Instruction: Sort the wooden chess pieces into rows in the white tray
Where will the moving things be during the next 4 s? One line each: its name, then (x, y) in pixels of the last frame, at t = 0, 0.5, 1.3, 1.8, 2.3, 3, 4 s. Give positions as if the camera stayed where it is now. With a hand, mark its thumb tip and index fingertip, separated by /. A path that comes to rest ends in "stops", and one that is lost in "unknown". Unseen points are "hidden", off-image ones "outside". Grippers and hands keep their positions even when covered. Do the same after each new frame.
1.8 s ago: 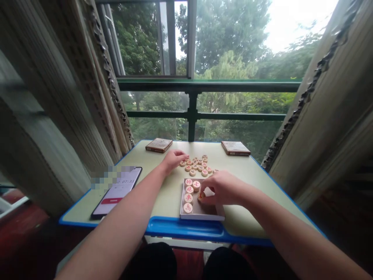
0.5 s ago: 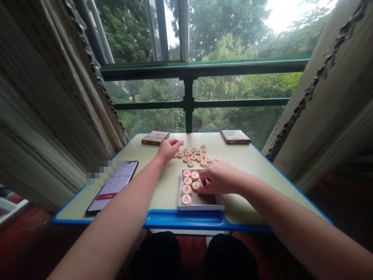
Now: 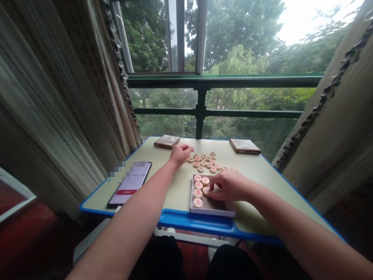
round wooden chess piece: hidden hidden (216, 171) (216, 172) (212, 182) (210, 190) (209, 190)
left hand: (196, 146)/(195, 151) (198, 151)/(197, 155) (202, 165)/(200, 164) (202, 165)/(200, 164) (199, 165)/(198, 164) (194, 161)/(196, 161) (195, 164)/(198, 164)
right hand: (211, 192)/(216, 192) (214, 179)/(221, 183) (217, 170)/(218, 169) (216, 172)/(215, 169) (214, 186)/(214, 180) (212, 194)/(213, 186) (210, 195)/(211, 187)

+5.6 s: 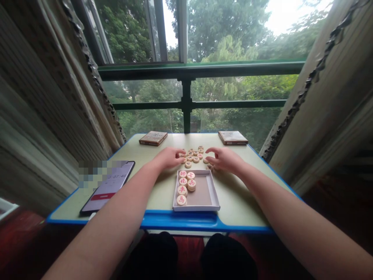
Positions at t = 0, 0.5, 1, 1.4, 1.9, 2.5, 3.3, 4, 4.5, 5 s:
round wooden chess piece: (206, 161) (207, 156) (204, 150) (196, 155) (198, 155) (198, 153) (195, 157) (197, 157) (196, 158) (197, 162)
round wooden chess piece: hidden (183, 155) (181, 153) (190, 154) (192, 156) (191, 154) (191, 158) (193, 160) (193, 161) (194, 165)
left hand: (183, 159)/(185, 154) (185, 162)/(187, 149) (185, 159)/(186, 155) (192, 158)/(193, 152) (197, 159)/(195, 154) (195, 158)/(190, 152) (194, 158)/(196, 154) (194, 159)/(196, 156) (192, 159)/(195, 157) (193, 164)/(196, 161)
right hand: (206, 158)/(206, 153) (206, 157)/(208, 155) (203, 151)/(202, 150) (197, 158)/(196, 153) (197, 159)/(195, 154) (195, 159)/(197, 152) (194, 163)/(193, 158) (196, 162)/(193, 158) (196, 163)/(193, 157) (195, 168)/(194, 164)

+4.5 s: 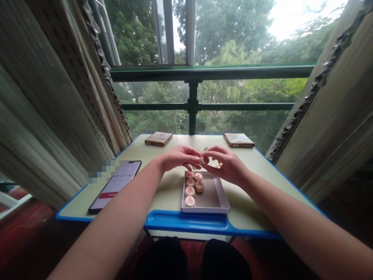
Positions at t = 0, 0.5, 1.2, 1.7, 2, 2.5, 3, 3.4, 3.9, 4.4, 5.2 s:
round wooden chess piece: (205, 159) (205, 163) (209, 191) (210, 192) (208, 194) (205, 192) (206, 193) (203, 194) stops
round wooden chess piece: (202, 162) (203, 166) (208, 198) (208, 198) (207, 200) (204, 198) (204, 197) (202, 199) stops
left hand: (201, 160)/(204, 158) (201, 165)/(204, 163) (190, 145)/(193, 147) (191, 146)/(193, 148) (192, 147)/(193, 148) (189, 143)/(189, 147) (190, 143)/(189, 148) (191, 142)/(190, 148) (191, 143)/(191, 148) (188, 142)/(189, 145) (188, 141)/(187, 145)
right hand: (205, 164)/(202, 158) (203, 169)/(203, 165) (214, 200)/(212, 196) (215, 201)/(213, 195) (215, 199)/(217, 197) (211, 200)/(214, 195) (213, 198)/(212, 195) (209, 200)/(212, 195) (208, 200)/(211, 196) (206, 199)/(211, 196) (209, 201)/(211, 198)

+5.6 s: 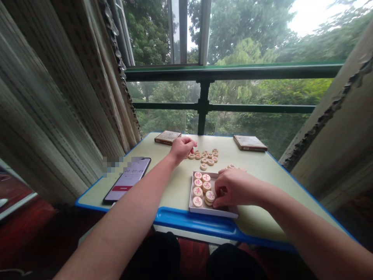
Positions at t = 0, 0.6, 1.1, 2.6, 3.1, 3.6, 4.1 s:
right hand: (216, 204)/(221, 199) (214, 201)/(223, 197) (210, 200)/(207, 187) (209, 205)/(208, 192) (215, 180)/(213, 181) (212, 181)/(214, 182) (214, 206)/(209, 194)

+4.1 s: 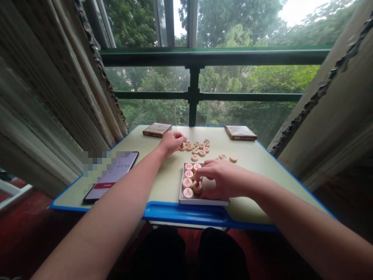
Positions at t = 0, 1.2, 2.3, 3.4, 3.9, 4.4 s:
left hand: (187, 139)/(186, 142) (189, 135)/(186, 142) (187, 137)/(185, 143) (184, 146)/(190, 144) (191, 151)/(191, 150) (193, 151)/(188, 149)
right hand: (205, 195)/(200, 184) (206, 178)/(203, 178) (202, 177)/(198, 176) (210, 152)/(211, 152) (210, 154)/(207, 154) (208, 153)/(212, 155)

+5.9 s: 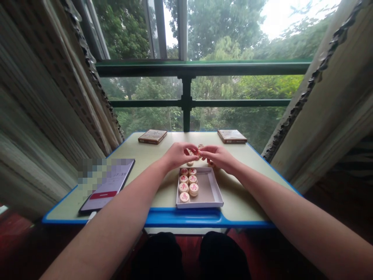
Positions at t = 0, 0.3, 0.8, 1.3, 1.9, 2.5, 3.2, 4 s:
round wooden chess piece: (200, 153) (201, 165) (210, 190) (208, 181) (211, 197) (212, 196) (208, 183) (208, 198)
left hand: (200, 159)/(199, 153) (197, 149)/(195, 148) (197, 157)/(194, 161) (194, 165)/(191, 167) (194, 165)/(190, 169) (195, 165)/(189, 169) (184, 139)/(184, 146) (175, 157)/(173, 168)
right hand: (198, 153)/(197, 154) (202, 165)/(199, 162) (213, 192)/(209, 187) (208, 184)/(206, 180) (213, 197)/(208, 193) (213, 191)/(205, 190) (212, 181)/(205, 182) (210, 196)/(208, 198)

